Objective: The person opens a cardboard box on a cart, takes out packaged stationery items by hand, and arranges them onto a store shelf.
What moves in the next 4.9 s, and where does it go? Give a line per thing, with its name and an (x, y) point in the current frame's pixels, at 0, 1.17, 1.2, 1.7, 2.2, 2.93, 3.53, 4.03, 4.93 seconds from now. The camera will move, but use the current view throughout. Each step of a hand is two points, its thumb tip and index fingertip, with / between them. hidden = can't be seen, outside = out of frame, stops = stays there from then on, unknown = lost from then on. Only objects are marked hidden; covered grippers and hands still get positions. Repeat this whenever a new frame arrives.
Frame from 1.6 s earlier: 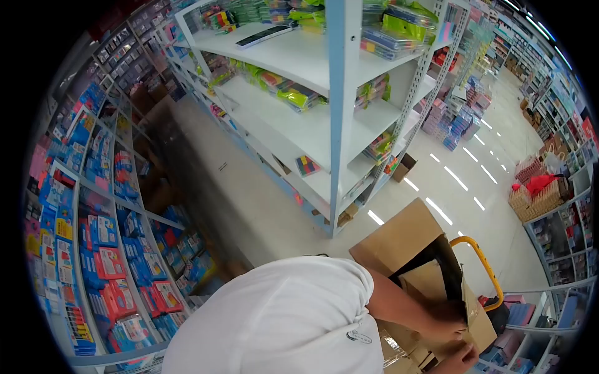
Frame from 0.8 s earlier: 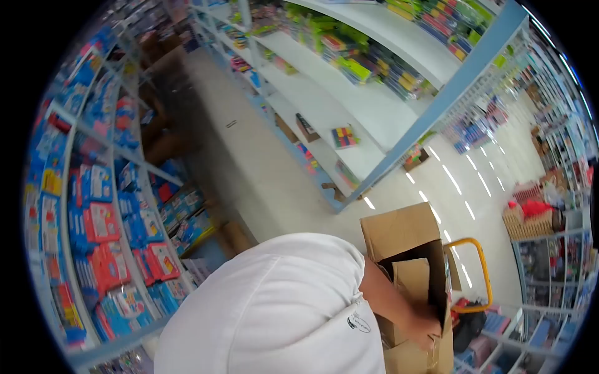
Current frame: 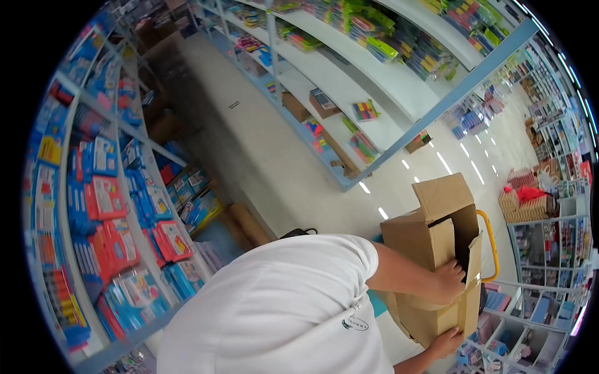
large brown cardboard box: (435, 271) (434, 279) (435, 279) (442, 279) (452, 304) (453, 280) (458, 295) (447, 287) (446, 284)
long strip of brown packing tape: hidden hidden hidden hidden (466, 315) outside hidden hidden hidden
strip of brown packing tape: hidden hidden hidden (464, 290) (464, 290) (464, 290) (464, 290) (453, 295) (456, 301)
left hand: (450, 298)/(455, 287) (462, 299)/(468, 291) (462, 299)/(468, 291) (453, 332)/(455, 326) (463, 311)/(475, 296) (450, 301)/(464, 276) (426, 314)/(437, 307) (433, 318)/(427, 297) (447, 305)/(443, 290)
right hand: (458, 328)/(464, 332) (435, 313)/(462, 306) (435, 314)/(462, 306) (441, 318)/(465, 312) (459, 334)/(458, 328) outside outside (480, 288)/(479, 283) (471, 289)/(478, 282)

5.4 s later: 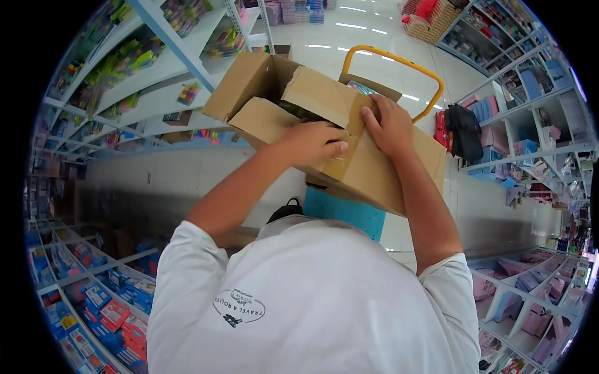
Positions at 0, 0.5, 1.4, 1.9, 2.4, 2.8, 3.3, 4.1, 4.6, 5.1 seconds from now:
large brown cardboard box: (328, 131) (331, 130) (362, 151) (359, 150) (349, 144) (341, 143) (339, 143) (335, 143) (332, 144) (322, 140)
strip of brown packing tape: (348, 140) (348, 140) (368, 141) (367, 141) (361, 144) (361, 143) (358, 153) (354, 152) (348, 151) (339, 138)
left hand: (344, 147)/(338, 143) (352, 149)/(346, 133) (363, 167)/(347, 146) (367, 171)/(349, 150) (357, 176)/(344, 154) (352, 182)/(349, 161) (349, 189)/(346, 162) (347, 189)/(336, 168) (333, 184)/(323, 170) (314, 155)/(317, 144)
right hand: (366, 109)/(374, 97) (369, 108)/(377, 97) (369, 116)/(380, 102) (369, 118)/(380, 105) (364, 118)/(378, 101) (364, 120)/(378, 102) (363, 118)/(377, 102) (360, 118)/(373, 101) (362, 116)/(376, 100) (330, 169)/(327, 145)

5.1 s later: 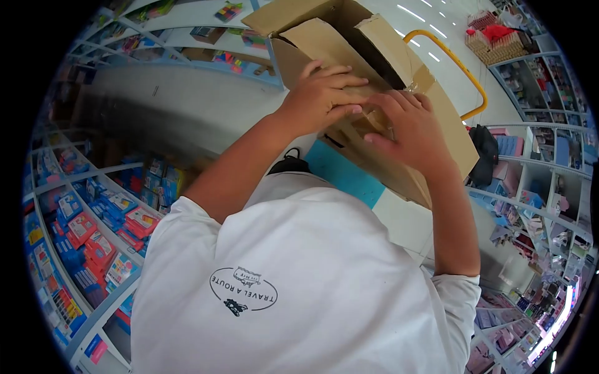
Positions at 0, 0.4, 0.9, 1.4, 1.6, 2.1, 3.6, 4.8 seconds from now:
large brown cardboard box: (374, 98) (381, 120) (385, 128) (393, 130) (391, 133) (389, 105) (381, 64) (426, 94)
strip of brown packing tape: (391, 105) (396, 96) (389, 113) (399, 107) (403, 105) (412, 100) (470, 93) hidden
left hand: (358, 110)/(364, 101) (373, 94)/(378, 87) (377, 97)/(379, 90) (369, 93)/(373, 85) (374, 96)/(377, 88) (376, 115)/(387, 98) (401, 74)/(403, 72) (367, 123)/(376, 117)
right hand: (372, 131)/(379, 106) (377, 122)/(382, 116) (392, 133)/(394, 132) (476, 237)/(466, 205) (401, 342)/(389, 301) (394, 251)/(410, 234) (496, 103)/(490, 101) (462, 185)/(468, 174)

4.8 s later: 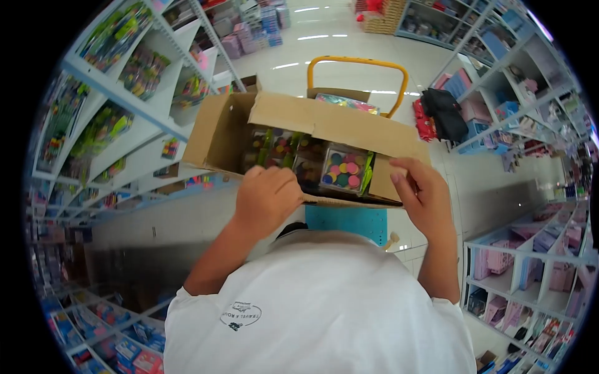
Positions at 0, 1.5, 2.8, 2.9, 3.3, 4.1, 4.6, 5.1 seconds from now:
large brown cardboard box: (309, 151) (288, 139) (256, 129) stops
left hand: (293, 200)/(292, 193) (302, 183)/(301, 183) unknown
right hand: (395, 187)/(395, 173) (362, 113)/(372, 110) unknown

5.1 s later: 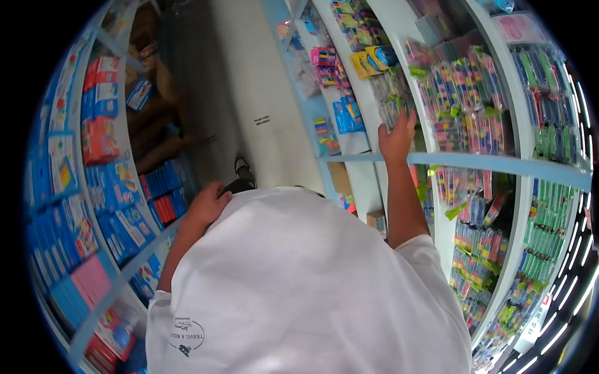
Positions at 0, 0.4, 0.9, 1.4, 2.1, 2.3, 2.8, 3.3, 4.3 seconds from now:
clear packet of colourful round magnets with green header: (395, 110) (397, 105) (405, 99) (397, 101) (405, 111) (409, 111) stops
left hand: (228, 194)/(220, 186) (237, 132)/(232, 125) (266, 70)/(263, 71) (275, 57)/(275, 57) (263, 65)/(262, 66) (269, 77)/(266, 77) (265, 83)/(262, 82) (246, 74)/(245, 75) (254, 73)/(253, 74)
right hand: (386, 125)/(400, 113) (394, 116)/(407, 115) (381, 120)/(404, 109) (362, 118)/(390, 112) (399, 112)/(408, 114) (395, 103)/(403, 106) (396, 79)/(406, 81) (392, 79)/(400, 85) (387, 70)/(405, 75)

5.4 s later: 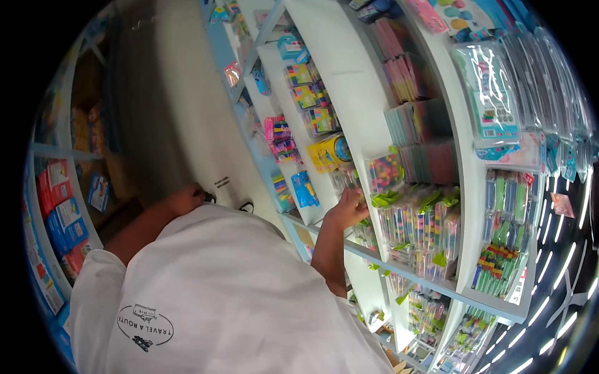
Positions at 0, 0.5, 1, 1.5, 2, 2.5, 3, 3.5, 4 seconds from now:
clear packet of pink stationery with green header: (346, 182) (347, 181) (349, 189) (351, 197) (284, 199) (299, 181) hidden hidden hidden
left hand: (202, 199)/(202, 195) (204, 197)/(204, 195) (212, 193)/(211, 186) (272, 212)/(272, 207) (276, 200)/(267, 196) (290, 185)/(287, 172) (342, 156)/(346, 148) (337, 150)/(344, 147) (343, 179)/(360, 173)
right hand: (357, 190)/(365, 194) (365, 185)/(372, 188) (352, 178)/(366, 181) (344, 203)/(361, 208) (286, 222)/(301, 211) (288, 212)/(306, 198) (333, 178)/(354, 173) (340, 168)/(351, 166) (343, 186)/(355, 185)

